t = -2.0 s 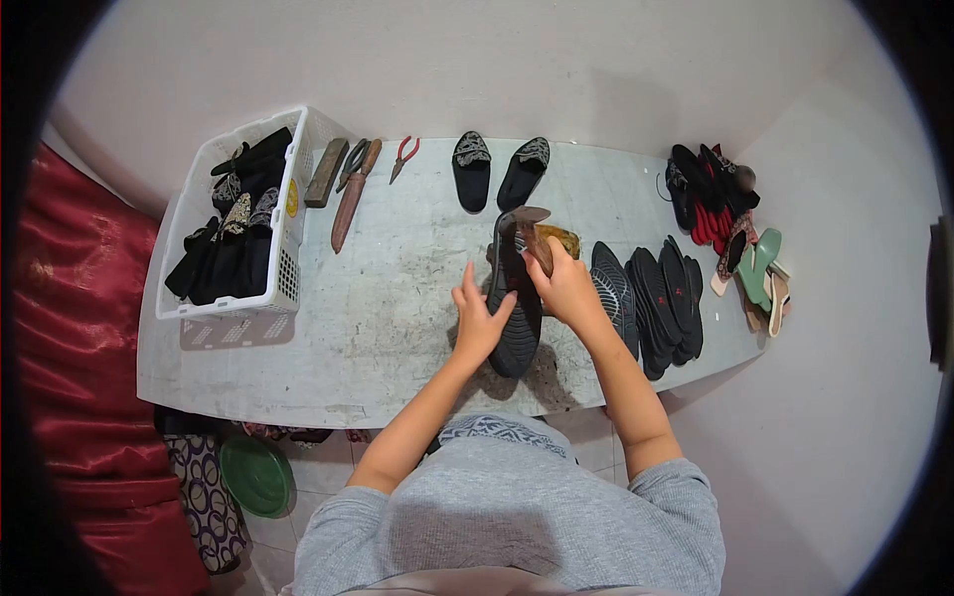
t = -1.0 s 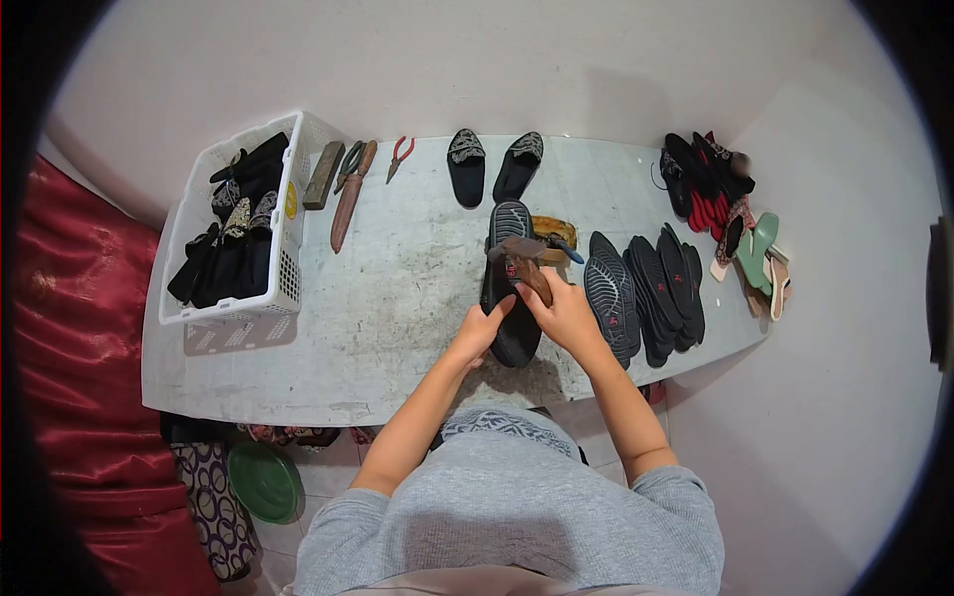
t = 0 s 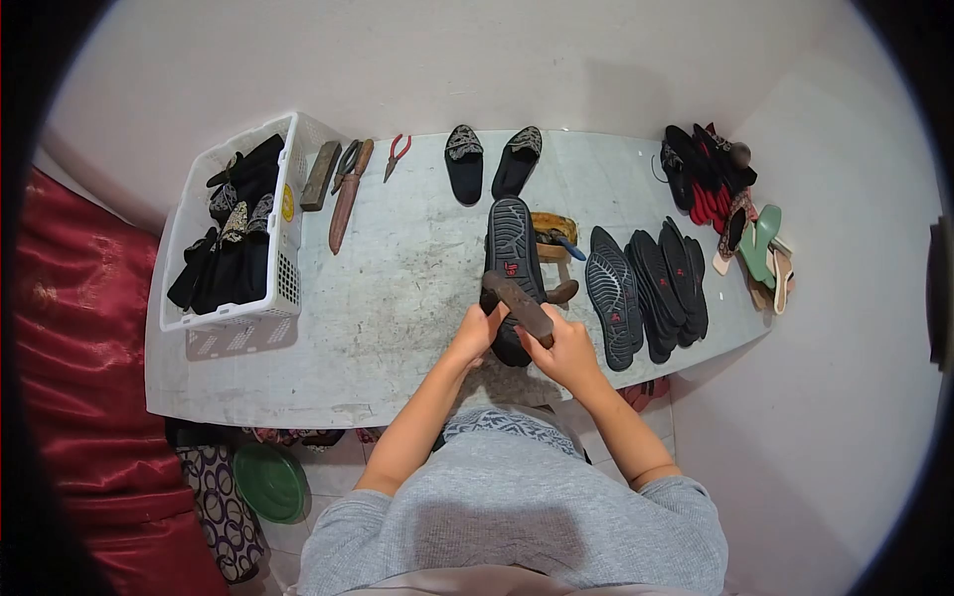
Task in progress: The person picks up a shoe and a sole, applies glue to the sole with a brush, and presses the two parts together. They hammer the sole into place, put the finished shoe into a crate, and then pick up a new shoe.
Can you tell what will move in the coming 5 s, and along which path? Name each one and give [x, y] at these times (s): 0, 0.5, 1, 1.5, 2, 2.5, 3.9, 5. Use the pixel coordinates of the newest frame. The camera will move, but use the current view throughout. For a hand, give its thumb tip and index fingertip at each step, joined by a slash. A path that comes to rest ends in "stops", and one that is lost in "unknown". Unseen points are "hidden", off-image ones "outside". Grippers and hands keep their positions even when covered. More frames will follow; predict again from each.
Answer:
wooden-handled hammer: [523, 311] [544, 290] [561, 301] [563, 302] [587, 327] [559, 358] [572, 373] [570, 287]
left hand: [509, 296]/[515, 308] [512, 294]/[516, 308] [511, 297]/[517, 305] [523, 324]/[522, 318] stops
right hand: [521, 332]/[529, 312] [536, 313]/[550, 298] [551, 322]/[561, 301] [551, 319]/[562, 302] [566, 344]/[577, 328] [554, 376]/[568, 367] [557, 382]/[565, 367] [552, 303]/[563, 287]

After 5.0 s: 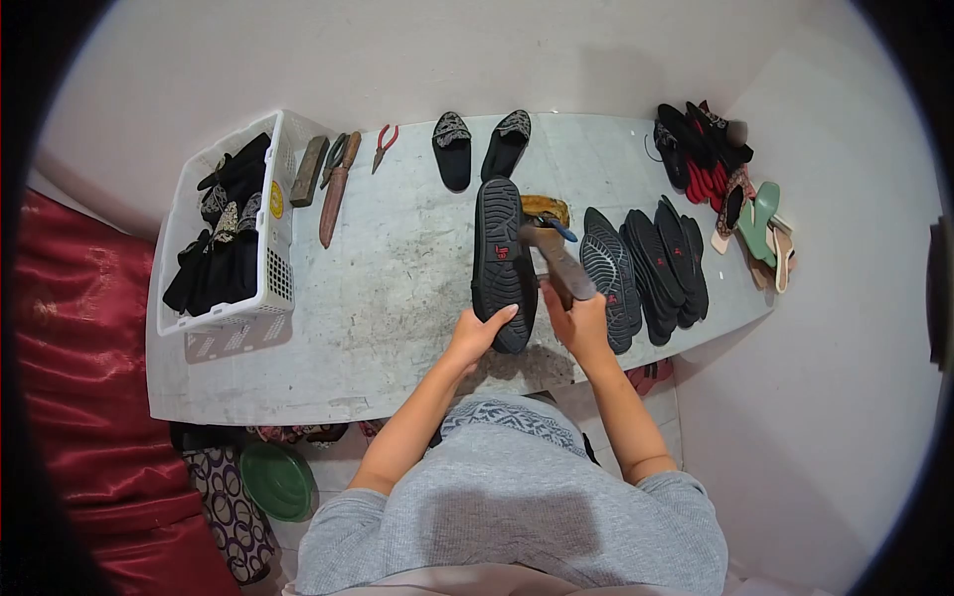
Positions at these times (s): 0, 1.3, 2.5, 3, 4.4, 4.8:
wooden-handled hammer: [559, 268] [527, 209] [522, 301] [525, 313] [520, 189] [532, 202]
right hand: [541, 286]/[552, 269] [516, 226]/[536, 217] [514, 319]/[529, 306] [517, 332]/[528, 317] [518, 204]/[533, 200] [518, 220]/[527, 208]

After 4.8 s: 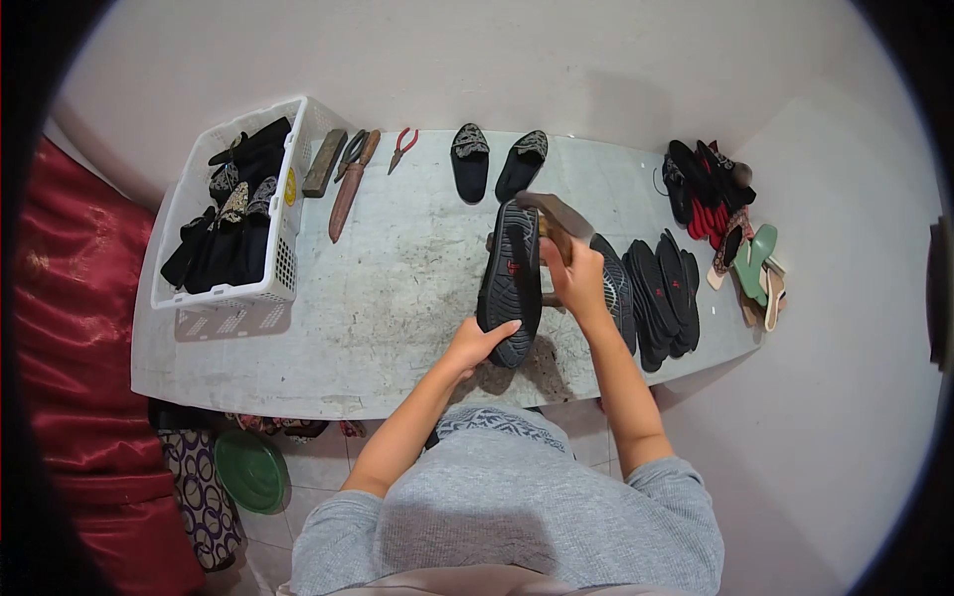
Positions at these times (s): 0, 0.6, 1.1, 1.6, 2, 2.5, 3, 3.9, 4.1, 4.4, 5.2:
wooden-handled hammer: [556, 223] [556, 285] [532, 305] [532, 343] [528, 330] [533, 295] [542, 210] [550, 324] [554, 338] [552, 329] [558, 370]
right hand: [542, 239]/[550, 229] [540, 304]/[550, 287] [526, 323]/[538, 311] [525, 355]/[533, 340] [527, 354]/[534, 332] [520, 305]/[532, 289] [541, 229]/[548, 220] [546, 339]/[551, 323] [540, 351]/[544, 338] [539, 338]/[547, 329] [546, 380]/[553, 368]

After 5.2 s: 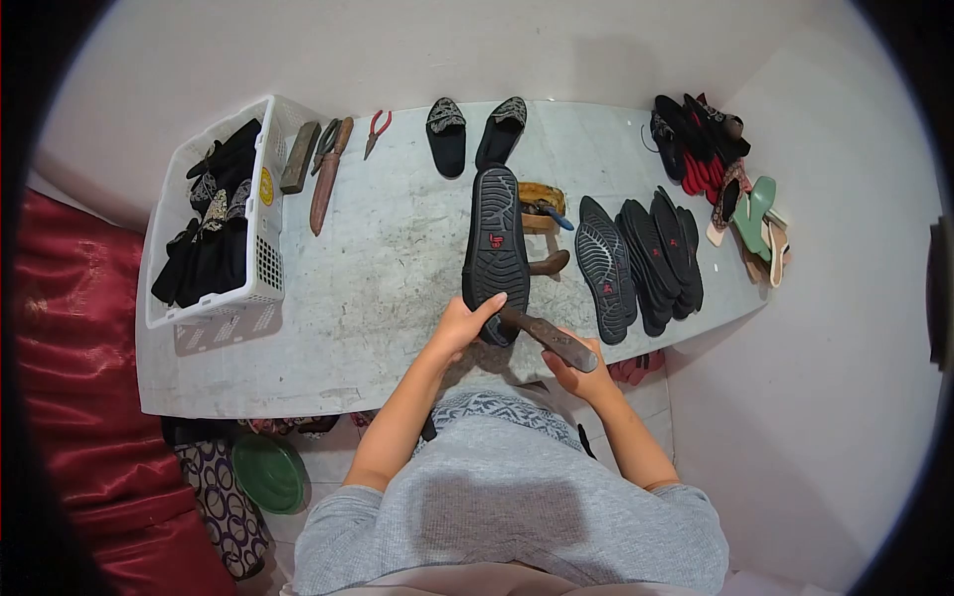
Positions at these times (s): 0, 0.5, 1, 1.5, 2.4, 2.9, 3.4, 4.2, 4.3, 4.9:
wooden-handled hammer: [553, 343] [548, 341] [557, 314] stops
black loafer with gold embroidery: [496, 255] [495, 255] [494, 255] [494, 254] [498, 251] [502, 231] [478, 257] [291, 298] [269, 300] [219, 269]
left hand: [503, 297]/[503, 303] [502, 295]/[500, 300] [503, 297]/[501, 298] [501, 302]/[498, 299] [514, 322]/[487, 296] [529, 301]/[497, 279] [484, 351]/[445, 320] [237, 401]/[233, 367] [212, 395]/[208, 362] [170, 326]/[167, 306]
right hand: [538, 355]/[545, 342] [540, 354]/[540, 338] [560, 328]/[572, 317] [543, 274]/[554, 263] [494, 172]/[489, 182] [502, 148]/[494, 161] [505, 175]/[491, 146] [325, 262]/[323, 273] [306, 248]/[297, 269] [227, 213]/[236, 221]

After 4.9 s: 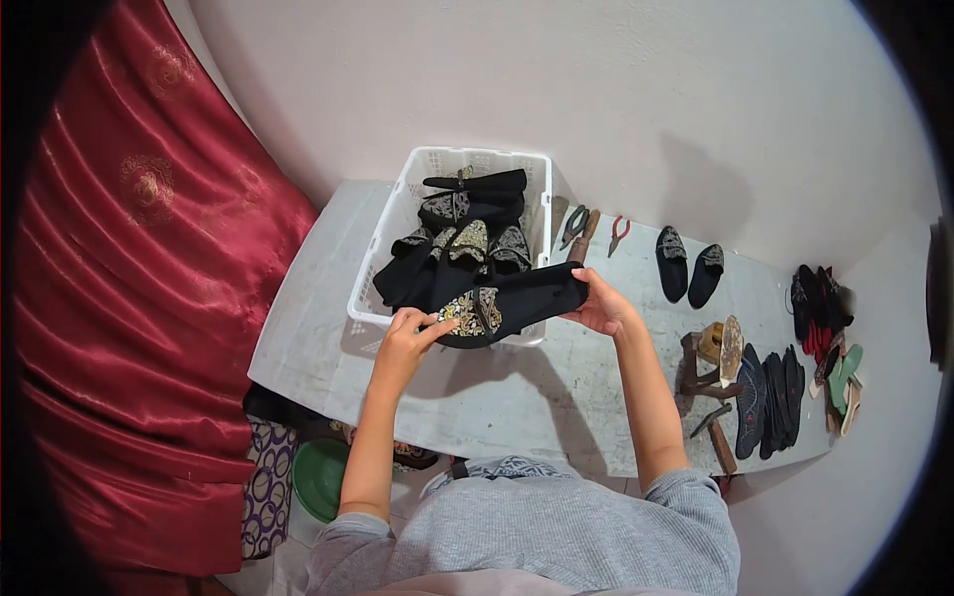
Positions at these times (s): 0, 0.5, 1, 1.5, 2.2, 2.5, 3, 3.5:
black loafer with gold embroidery: [504, 307] [472, 217] stops
left hand: [432, 338]/[454, 321] [417, 216]/[425, 211] [427, 215]/[431, 215] [419, 213]/[429, 205] [526, 341]/[521, 339] [619, 377]/[612, 375] [682, 313]/[685, 299] [680, 307]/[679, 297]
right hand: [573, 271]/[559, 278] [512, 206]/[515, 195] [500, 211]/[509, 198] [504, 205]/[520, 191] [625, 346]/[629, 341] [709, 366]/[713, 362] [728, 334]/[732, 330] [728, 336]/[733, 330]

